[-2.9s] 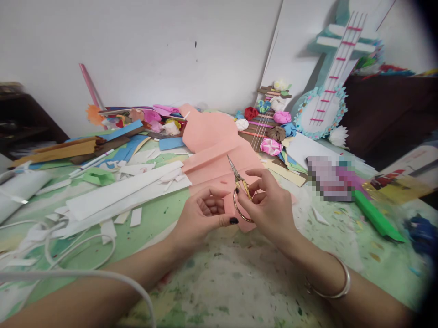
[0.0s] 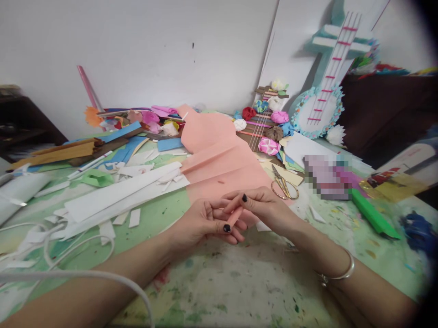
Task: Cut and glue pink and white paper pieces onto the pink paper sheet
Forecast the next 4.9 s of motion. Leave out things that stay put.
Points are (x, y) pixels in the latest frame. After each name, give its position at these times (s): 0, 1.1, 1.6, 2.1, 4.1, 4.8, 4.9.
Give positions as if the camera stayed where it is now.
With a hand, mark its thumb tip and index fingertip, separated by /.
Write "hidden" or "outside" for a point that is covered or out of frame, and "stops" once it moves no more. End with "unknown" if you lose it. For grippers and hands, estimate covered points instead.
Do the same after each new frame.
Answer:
gold-handled scissors: (283, 185) (283, 185) (283, 185) (283, 185) hidden (245, 210) (245, 210)
small folded pink paper piece: (234, 217) (226, 205) (228, 211) (228, 212) (222, 202) (218, 201) (219, 201)
left hand: (239, 228)/(245, 211) (234, 215)/(226, 195) (234, 225)/(228, 207) (235, 228)/(224, 210) (231, 208)/(229, 205) (226, 209)/(221, 199) (226, 209)/(221, 199)
right hand: (239, 199)/(227, 215) (234, 201)/(236, 210) (230, 210)/(233, 218) (229, 204)/(235, 217) unknown

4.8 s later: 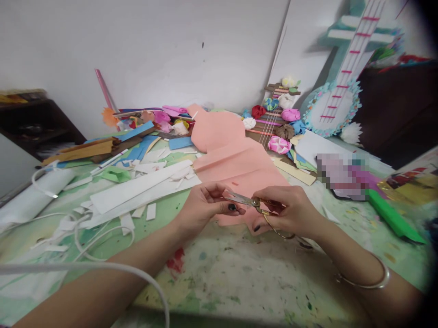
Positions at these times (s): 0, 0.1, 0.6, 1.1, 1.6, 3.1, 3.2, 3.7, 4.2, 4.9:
gold-handled scissors: (260, 207) (260, 206) (260, 208) (260, 206) (290, 171) (290, 172) (290, 173) (297, 168) (300, 175) (300, 175)
small folded pink paper piece: (232, 198) (232, 198) (231, 200) (230, 199) (227, 194) hidden (156, 159) hidden hidden hidden
right hand: (253, 217)/(254, 205) (254, 216)/(254, 205) (254, 219)/(250, 200) (255, 219)/(254, 200) (281, 174)/(285, 172) (292, 180)/(290, 172) (292, 180)/(290, 172) (299, 174)/(299, 166) (271, 179)/(263, 169) (248, 193)/(239, 187)

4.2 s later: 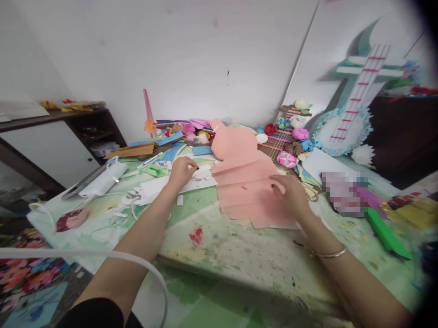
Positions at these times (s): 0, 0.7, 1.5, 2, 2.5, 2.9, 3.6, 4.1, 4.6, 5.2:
gold-handled scissors: (307, 190) (307, 190) (307, 190) (307, 190) (307, 190) (307, 190) (307, 190) (307, 190) (297, 188) (297, 187)
long white paper strips: (180, 182) (177, 182) (167, 156) (165, 160) stops
small white rectangular piece: (180, 200) (180, 200) (180, 200) (180, 200) (180, 200) (180, 200) (186, 201) (239, 213) (222, 210) (234, 207)
left hand: (197, 168)/(197, 170) (187, 175)/(184, 171) (171, 150)/(175, 142) (191, 167)/(192, 163) (190, 174)/(192, 171) (188, 182)/(187, 180) (184, 204)/(179, 203) (238, 219)/(233, 213) (217, 211)/(215, 207) (230, 210)/(232, 205)
right hand: (274, 187)/(268, 179) (254, 195)/(247, 190) (255, 197)/(249, 191) (255, 198)/(249, 191) (263, 193)/(258, 186) (282, 189)/(281, 184) (280, 184)/(283, 184) (281, 186)/(278, 190) (297, 195)/(297, 192) (300, 190)/(303, 189)

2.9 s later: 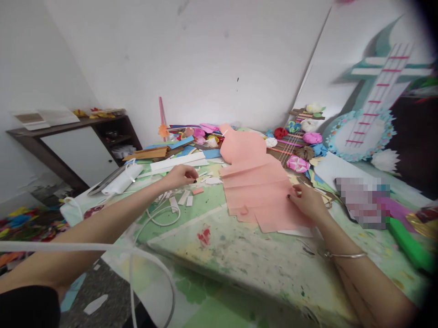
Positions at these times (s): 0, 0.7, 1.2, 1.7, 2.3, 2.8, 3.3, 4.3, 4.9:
gold-handled scissors: (319, 195) (319, 195) (319, 195) (309, 193) (310, 193) (322, 195) (325, 259) (281, 264) (281, 258)
small white rectangular piece: (190, 200) (196, 202) (248, 216) (231, 212) (243, 209) (231, 189) (228, 199) stops
left hand: (198, 183)/(197, 182) (193, 205)/(189, 203) (246, 221)/(241, 215) (226, 213)/(223, 208) (238, 212)/(240, 208) (228, 196)/(230, 190) (220, 193)/(227, 188) (258, 227)/(254, 232) (263, 229)/(258, 231)
right hand: (292, 194)/(292, 189) (291, 188)/(294, 189) (291, 191)/(289, 194) (309, 200)/(310, 197) (313, 196)/(316, 195) (314, 194)/(323, 194) (314, 230)/(312, 253) (273, 238)/(268, 260) (273, 232)/(269, 253)

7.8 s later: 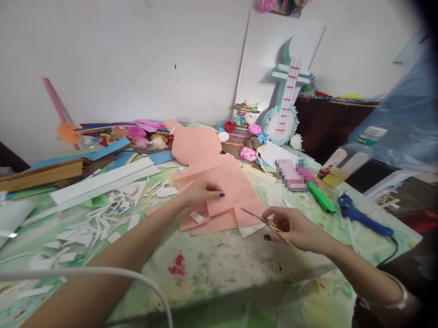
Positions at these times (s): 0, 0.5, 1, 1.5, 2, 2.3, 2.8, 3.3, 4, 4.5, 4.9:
gold-handled scissors: (270, 224) (247, 202) (236, 204) (235, 204) (235, 206) (233, 205) (283, 207) (278, 204) stops
green utility knife: (322, 198) (322, 198) (322, 198) (322, 198) (322, 198) (322, 198) (322, 198) (316, 190) (277, 215) (271, 213) (274, 216)
left hand: (224, 195)/(224, 197) (224, 199)/(223, 202) (224, 198)/(224, 200) (223, 198)/(223, 200) (223, 199)/(223, 201) (223, 200)/(223, 201) (221, 201)/(225, 200) (217, 201)/(223, 206) (223, 205)/(225, 208) (222, 204)/(226, 204) (225, 208)/(226, 205)
right hand: (265, 234)/(266, 226) (263, 215)/(256, 211) (257, 213)/(245, 210) (255, 212)/(244, 209) (251, 220)/(243, 210) (256, 217)/(245, 209) (296, 205)/(288, 200) (313, 195)/(317, 191) (287, 219)/(279, 212) (279, 231)/(267, 208) (281, 224)/(274, 222)

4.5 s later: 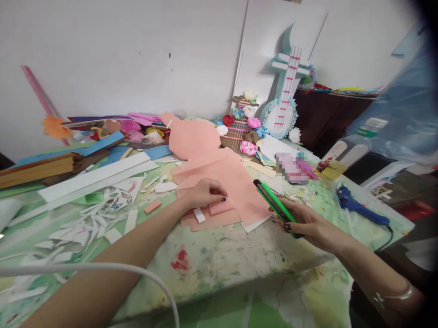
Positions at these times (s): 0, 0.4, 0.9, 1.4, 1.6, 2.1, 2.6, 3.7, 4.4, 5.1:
left hand: (224, 198)/(227, 198) (226, 202)/(228, 200) (224, 204)/(227, 202) (224, 208)/(227, 203) (224, 207)/(229, 207) (221, 206)/(231, 213) (221, 206)/(233, 214) (215, 209)/(234, 212) (215, 211)/(235, 196) (221, 200)/(228, 192)
right hand: (283, 224)/(269, 201) (285, 216)/(277, 215) (276, 213)/(284, 221) (277, 216)/(278, 209) (283, 208)/(276, 204) (282, 209)/(280, 206) (282, 210)/(279, 205) (280, 213)/(276, 206) (276, 215)/(275, 204) (276, 218)/(269, 207)

